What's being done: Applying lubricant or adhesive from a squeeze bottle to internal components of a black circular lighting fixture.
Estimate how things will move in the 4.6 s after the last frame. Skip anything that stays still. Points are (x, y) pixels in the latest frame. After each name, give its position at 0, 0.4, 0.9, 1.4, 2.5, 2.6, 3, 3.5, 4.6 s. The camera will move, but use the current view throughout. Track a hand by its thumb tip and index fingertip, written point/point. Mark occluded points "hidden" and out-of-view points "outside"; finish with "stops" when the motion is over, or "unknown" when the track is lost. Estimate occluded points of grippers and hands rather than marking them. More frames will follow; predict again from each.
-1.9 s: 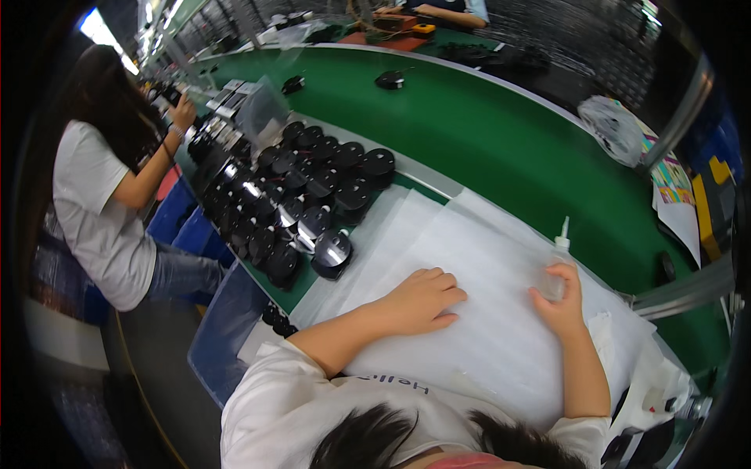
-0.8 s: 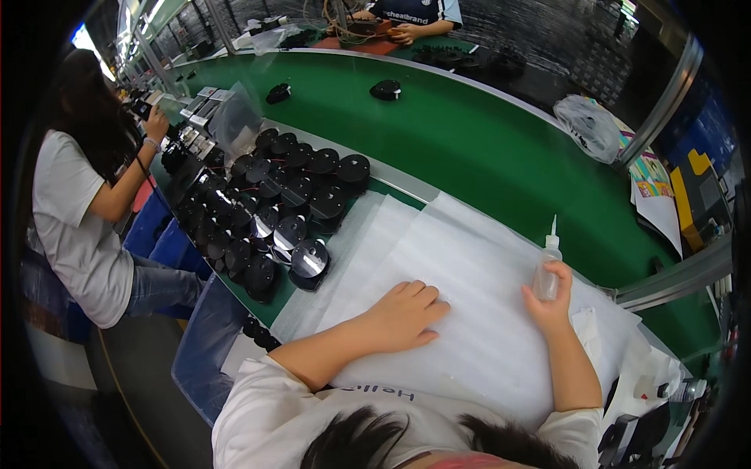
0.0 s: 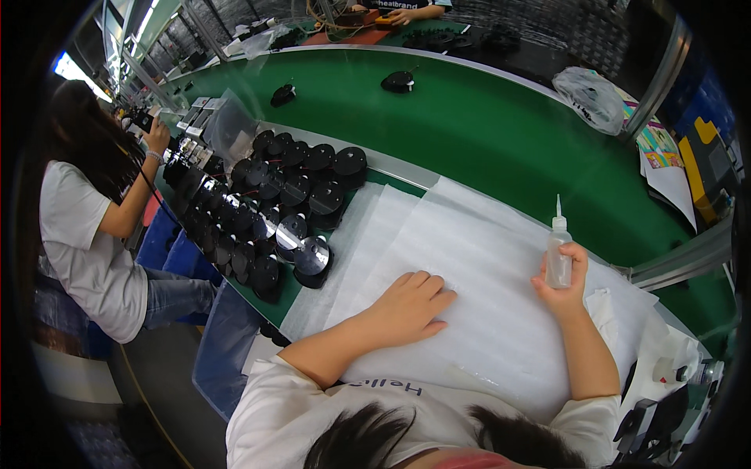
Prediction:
translucent squeeze bottle: (560, 256) (556, 255) (576, 242) (572, 242) (565, 234) stops
black circular fixture with wire: (398, 82) (398, 82) (398, 82) (398, 82) (398, 82) (398, 82) (398, 82) (398, 82) (504, 136)
left hand: (440, 325)/(453, 298) (438, 323)/(451, 297) (437, 325)/(450, 298) (435, 324)/(450, 297) (433, 322)/(447, 296) (434, 323)/(448, 295) (438, 322)/(451, 298) (461, 151)/(462, 127) (479, 159)/(466, 131)
right hand: (529, 284)/(559, 251) (528, 273)/(556, 247) (594, 234)/(566, 230) (588, 231)/(561, 236) (581, 227)/(559, 231) (582, 228)/(560, 232) (583, 227)/(561, 230) (576, 222)/(553, 225) (577, 227)/(556, 230)

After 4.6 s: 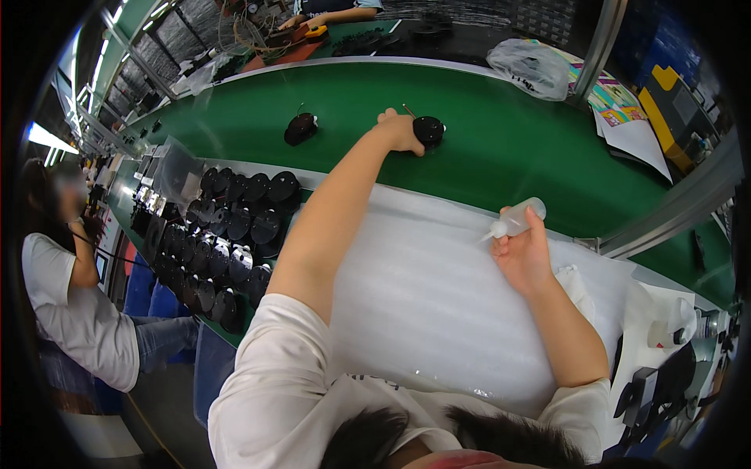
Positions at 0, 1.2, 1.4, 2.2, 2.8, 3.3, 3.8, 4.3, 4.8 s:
translucent squeeze bottle: (519, 218) (524, 221) (522, 217) (519, 219) (520, 217) (525, 216) (532, 208) (499, 203) (490, 229)
black circular fixture with wire: (428, 130) (353, 140) (355, 140) (377, 142) (388, 144) (332, 207) (325, 314) (370, 316) (383, 323)
black circular fixture with wire: (300, 129) (340, 122) (341, 120) (359, 120) (373, 122) (386, 132) (317, 227) (336, 250) (345, 252)
left hand: (421, 156)/(406, 130) (361, 159)/(335, 138) (359, 160)/(334, 140) (369, 160)/(350, 137) (390, 165)/(366, 147) (389, 179)/(374, 155) (322, 299)/(301, 248) (328, 305)/(310, 266) (331, 305)/(310, 262)
right hand: (529, 208)/(507, 215) (536, 209)/(512, 215) (535, 205)/(511, 211) (531, 207)/(508, 214) (532, 207)/(510, 214) (534, 204)/(508, 211) (534, 201)/(518, 205) (497, 194)/(478, 198) (461, 257)/(479, 205)

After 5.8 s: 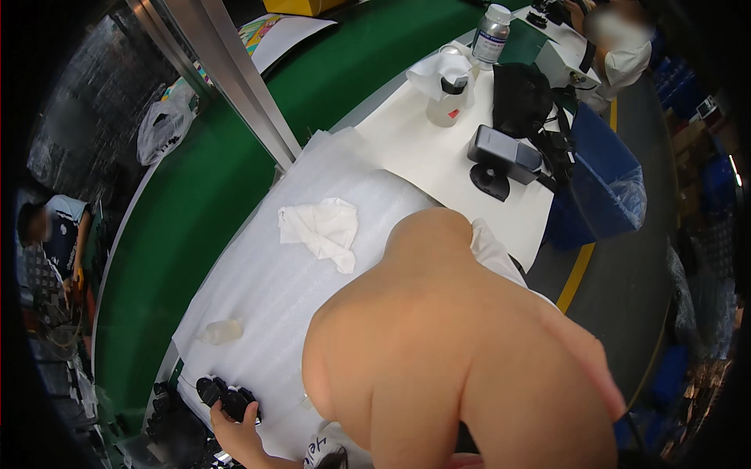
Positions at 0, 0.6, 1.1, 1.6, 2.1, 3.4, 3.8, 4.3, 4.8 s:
translucent squeeze bottle: (222, 332) (222, 332) (222, 332) (180, 333) (349, 328) (367, 353) (372, 360) (365, 363) (366, 365)
black circular fixture with wire: (239, 405) (240, 410) (148, 449) (167, 427) (199, 398) (203, 403) (201, 405) (213, 407) (212, 409)
left hand: (255, 404)/(228, 402) (253, 411)/(228, 407) (185, 447)/(163, 410) (227, 379)/(183, 394) (247, 386)/(249, 398) (253, 392)/(236, 398) (265, 386)/(215, 398) (281, 396)/(221, 388) (281, 399)/(221, 389)
right hand: (561, 403)/outside (507, 325)/(390, 372) (285, 352)/(250, 351) (221, 320)/(196, 285) (307, 415)/(228, 383) (296, 423)/(254, 408) (309, 428)/(265, 414) (295, 420)/(263, 418) (293, 410)/(265, 420)

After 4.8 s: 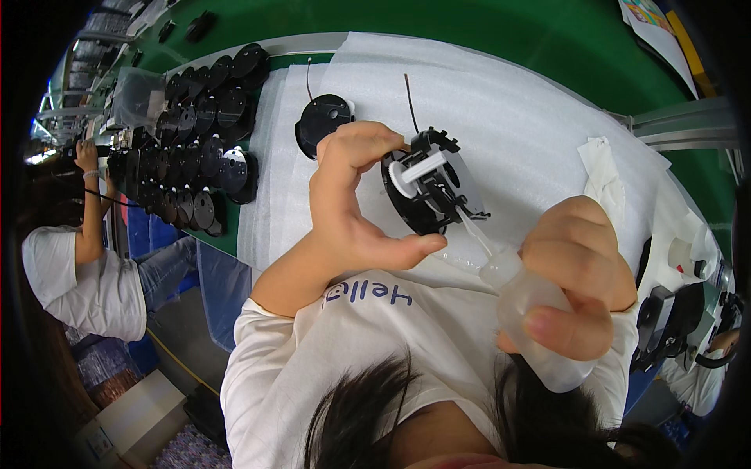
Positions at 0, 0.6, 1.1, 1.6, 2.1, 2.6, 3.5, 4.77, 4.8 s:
translucent squeeze bottle: (539, 321) (568, 311) (579, 132) (595, 161) (600, 285) (584, 298) (557, 318) (543, 83) (540, 83)
black circular fixture with wire: (425, 183) (395, 138) outside (602, 57) stops
black circular fixture with wire: (323, 123) (323, 123) (323, 123) (335, 107) (447, 136) (481, 166) (445, 161) outside outside
left hand: (439, 241)/(397, 146) (377, 173)/(358, 116) (448, 17)/outside (343, 138)/(318, 94) (420, 175)/(413, 139) (447, 203)/(467, 198) (446, 211)/(407, 119) outside outside
right hand: (499, 306)/(533, 325) (518, 359)/(569, 299) (595, 153)/(542, 106) (586, 195)/(552, 128) (541, 351)/(633, 262) unknown

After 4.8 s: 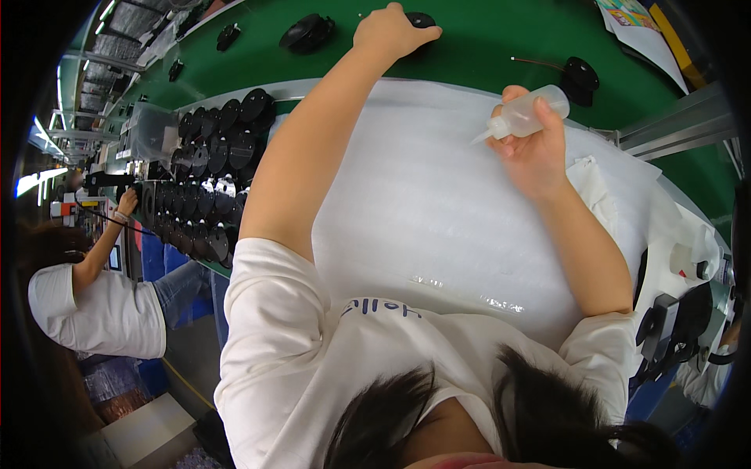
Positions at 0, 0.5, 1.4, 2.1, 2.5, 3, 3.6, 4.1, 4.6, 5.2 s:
translucent squeeze bottle: (529, 113) (529, 112) (555, 116) (558, 293) (549, 289) (525, 311) (520, 315) (515, 315) (547, 152) (516, 122)
black circular fixture with wire: (419, 27) (646, 84) stops
black circular fixture with wire: hidden (252, 208) (254, 201) (449, 175) (454, 182) (435, 174) (428, 187) (411, 180) (386, 72) (435, 31)
left hand: (446, 31)/(399, 15) (267, 211)/(236, 192) (266, 198)/(243, 190) (432, 205)/(457, 219) (435, 214)/(457, 211) (439, 210)/(423, 168) (437, 232)/(403, 150) (401, 208)/(397, 158) (395, 71)/(367, 55) (393, 20)/(363, 11)
right hand: (543, 97)/(507, 101) (538, 98)/(508, 100) (568, 100)/(533, 95) (513, 330)/(573, 266) (506, 322)/(557, 267) (489, 326)/(529, 303) (496, 299)/(519, 320) (492, 293)/(503, 315) (585, 144)/(525, 153) (531, 98)/(502, 123)

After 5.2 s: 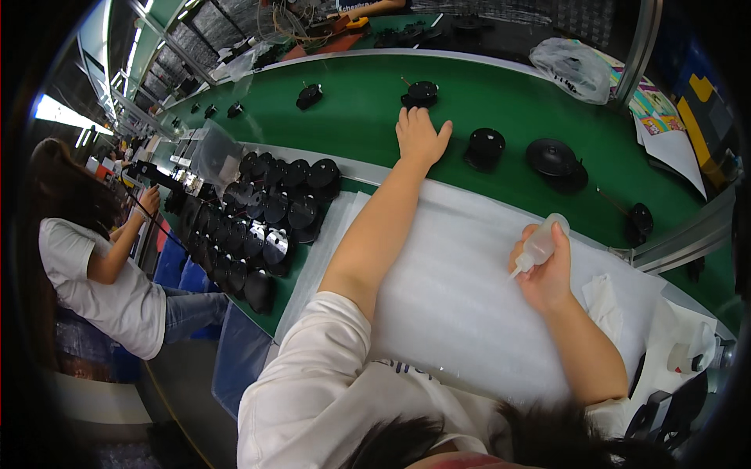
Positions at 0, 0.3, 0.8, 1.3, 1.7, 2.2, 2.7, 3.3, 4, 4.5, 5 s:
translucent squeeze bottle: (541, 243) (542, 244) (543, 244) (542, 245) (543, 242) (544, 242) (548, 249) (574, 271) (621, 312) (585, 354) (570, 357)
black circular fixture with wire: (420, 95) (420, 95) (429, 125) (449, 135) (453, 135) (451, 123) (460, 102) (444, 180) (456, 211) (549, 254) (542, 254)
left hand: (451, 126)/(427, 110) (462, 130)/(439, 118) (446, 137)/(415, 127) (470, 149)/(438, 135) (476, 149)/(445, 135) (472, 139)/(440, 118) (489, 132)/(452, 93) (487, 203)/(459, 159) (485, 229)/(483, 207) (500, 274)/(511, 260) (500, 272)/(515, 267)
right hand: (557, 222)/(529, 243) (559, 224)/(532, 243) (559, 225)/(531, 243) (560, 224)/(531, 243) (561, 223)/(531, 242) (560, 222)/(531, 241) (567, 231)/(535, 245) (586, 276)/(561, 253) (607, 347)/(626, 279) (539, 387)/(593, 336) (536, 366)/(571, 340)

